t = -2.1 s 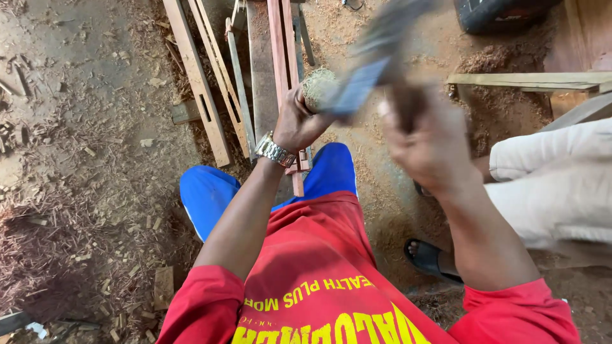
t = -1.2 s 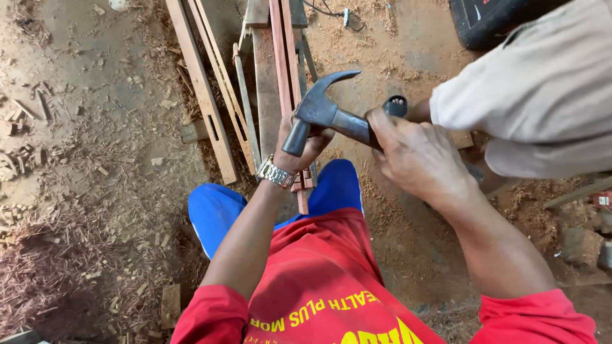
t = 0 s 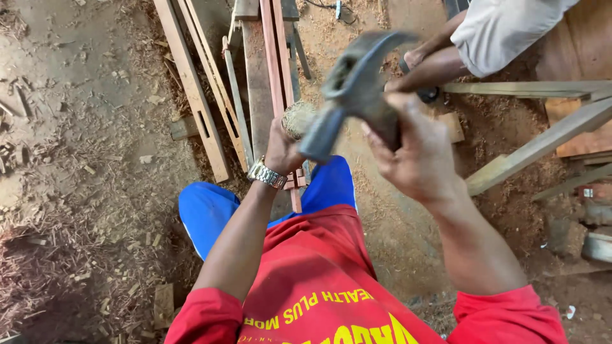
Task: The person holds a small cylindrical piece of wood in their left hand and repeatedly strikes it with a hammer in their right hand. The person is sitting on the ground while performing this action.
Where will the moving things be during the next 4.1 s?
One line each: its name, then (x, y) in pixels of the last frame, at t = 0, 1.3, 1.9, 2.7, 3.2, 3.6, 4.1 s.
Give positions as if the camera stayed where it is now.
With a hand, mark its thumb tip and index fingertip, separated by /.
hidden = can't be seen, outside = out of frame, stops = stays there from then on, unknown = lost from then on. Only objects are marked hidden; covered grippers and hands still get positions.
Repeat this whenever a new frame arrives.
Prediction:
claw hammer: (368, 100) (396, 139) (386, 148) (353, 158) (506, 174) (340, 165) (348, 160)
chisel with round wooden handle: (299, 121) (321, 143) (312, 143) (300, 151) (304, 149) hidden hidden
left hand: (295, 109)/(312, 115) (335, 165)/(339, 143) (338, 162)/(337, 140) (332, 167)/(330, 150) (332, 158)/(322, 152) (321, 152)/(326, 139) (328, 165)/(324, 157)
right hand: (373, 126)/(383, 104) (387, 165)/(406, 136) (385, 171)/(399, 131) (376, 177)/(369, 133) (455, 147)/(445, 108) (368, 175)/(364, 153) (380, 171)/(375, 140)

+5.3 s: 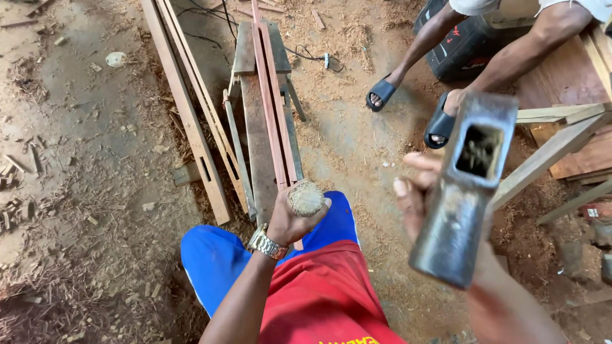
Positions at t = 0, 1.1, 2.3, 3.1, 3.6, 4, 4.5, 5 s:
claw hammer: (464, 191) (352, 199) (392, 176) (352, 186) (361, 179) (343, 193) (359, 166) (341, 189)
chisel with round wooden handle: (305, 200) (296, 187) (315, 180) (298, 183) (295, 183) (294, 185) (300, 186) (298, 180)
left hand: (327, 206)/(321, 196) (310, 193)/(315, 186) (333, 191)/(329, 177) (327, 182)/(324, 179) (307, 171)/(313, 168) (318, 188)/(317, 181) (325, 178)/(325, 173) (320, 192)/(325, 186)
right hand: (414, 195)/(427, 162) (370, 219)/(366, 199) (387, 197)/(397, 175) (373, 199)/(372, 173) (376, 212)/(372, 168) (362, 209)/(362, 184) (377, 193)/(379, 158) (367, 206)/(362, 185)

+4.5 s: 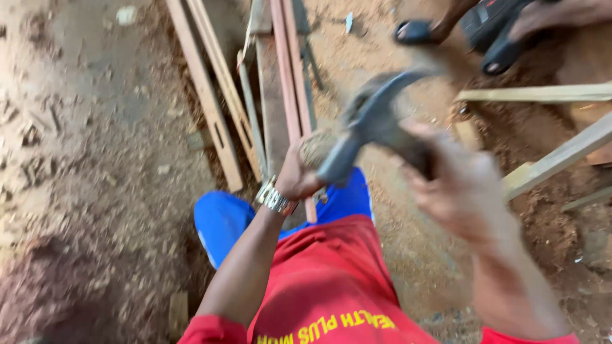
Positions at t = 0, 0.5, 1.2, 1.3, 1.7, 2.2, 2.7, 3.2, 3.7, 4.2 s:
claw hammer: (387, 132) (362, 156) (359, 167) (356, 162) (409, 162) (372, 153) (416, 134) (424, 137) (400, 133) (404, 130)
chisel with round wooden handle: (318, 151) (316, 144) (309, 153) (306, 149) (321, 156) (313, 156) (320, 123) (328, 129) (320, 135) (308, 137)
left hand: (346, 144)/(346, 138) (338, 159)/(344, 152) (324, 150)/(331, 153) (324, 154)/(332, 156) (339, 159)/(337, 148) (317, 143)/(330, 140) (350, 132)/(344, 118) (353, 144)/(343, 131) (335, 126)/(338, 129) (334, 147)/(326, 128)
right hand: (404, 164)/(411, 124) (388, 177)/(386, 154) (381, 181)/(377, 160) (381, 178)/(373, 147) (384, 168)/(394, 136) (380, 179)/(382, 147) (400, 167)/(420, 142) (406, 169)/(421, 147) (390, 161)/(414, 126) (403, 163)/(434, 112)

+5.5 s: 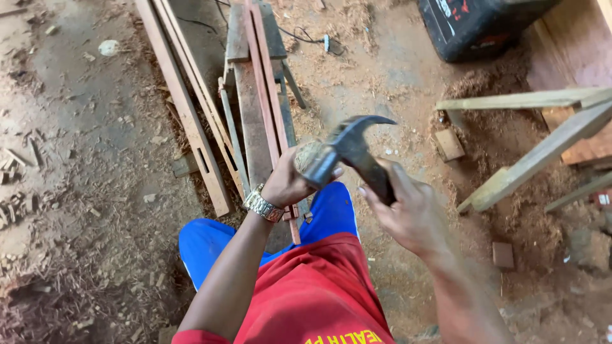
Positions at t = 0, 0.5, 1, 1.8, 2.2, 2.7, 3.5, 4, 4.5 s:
claw hammer: (363, 162) (384, 155) (378, 153) (359, 144) (344, 167) (405, 145) (327, 171) stops
chisel with round wooden handle: (311, 159) (317, 152) (317, 155) (305, 148) (301, 150) (309, 155) hidden hidden hidden
left hand: (335, 177)/(330, 164) (331, 168)/(331, 148) (336, 172)/(333, 147) (333, 168)/(324, 156) (326, 165)/(321, 154) (332, 167)/(326, 150) (319, 171)/(314, 163) (314, 171)/(309, 154) (315, 171)/(308, 165)
right hand: (364, 191)/(374, 163) (374, 186)/(388, 160) (371, 184)/(387, 156) (369, 181)/(378, 136) (366, 189)/(364, 162) (398, 170)/(406, 161) (347, 195)/(348, 165) (346, 191)/(345, 171) (344, 189)/(344, 164)

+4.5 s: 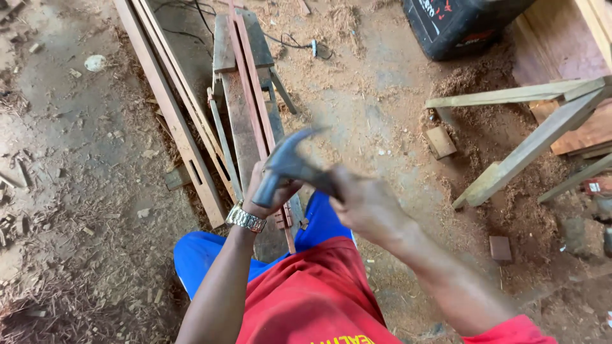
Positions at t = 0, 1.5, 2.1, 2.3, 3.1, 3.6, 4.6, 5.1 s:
claw hammer: (311, 175) (378, 158) (389, 157) (397, 157) (416, 197) (446, 244) (396, 263) (392, 271)
chisel with round wooden handle: hidden (300, 171) (277, 148) (279, 132) (301, 179) (325, 241) (321, 233) (323, 231)
left hand: (302, 178)/(296, 173) (321, 183)/(315, 168) (303, 163)/(295, 145) (295, 150)/(282, 118) (317, 194)/(304, 162) (343, 263)/(347, 251) (335, 260)/(336, 242) (333, 254)/(333, 235)
right hand: (332, 195)/(331, 170) (367, 190)/(381, 173) (375, 192)/(390, 171) (381, 190)/(394, 173) (395, 212)/(421, 183) (410, 245)/(421, 245) (401, 270)/(407, 258) (390, 269)/(396, 258)

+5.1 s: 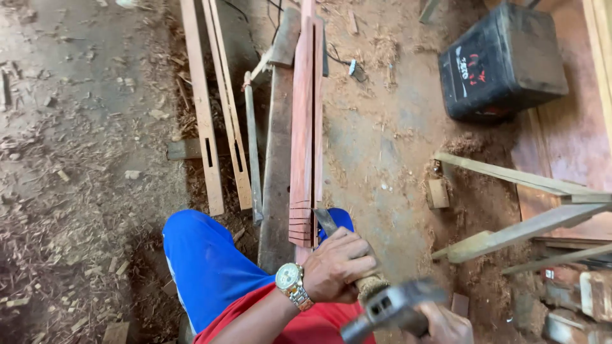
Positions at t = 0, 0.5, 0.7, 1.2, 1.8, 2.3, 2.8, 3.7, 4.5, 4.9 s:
claw hammer: (402, 312) (399, 298) (399, 294) (445, 294) (435, 291) (431, 287) (419, 287) (417, 284) (418, 210) (507, 215)
chisel with round wooden handle: (355, 260) (357, 255) (353, 256) (352, 196) (358, 188) (367, 175) (367, 173) (367, 166) (357, 162) (351, 158)
left hand: (358, 285)/(369, 268) (355, 284)/(369, 265) (361, 281)/(369, 266) (373, 217)/(371, 192) (373, 204)/(370, 184) (380, 199)/(378, 177) (379, 195)/(377, 175) (380, 188)/(378, 170) (370, 181)/(371, 154) (370, 182)/(366, 154)

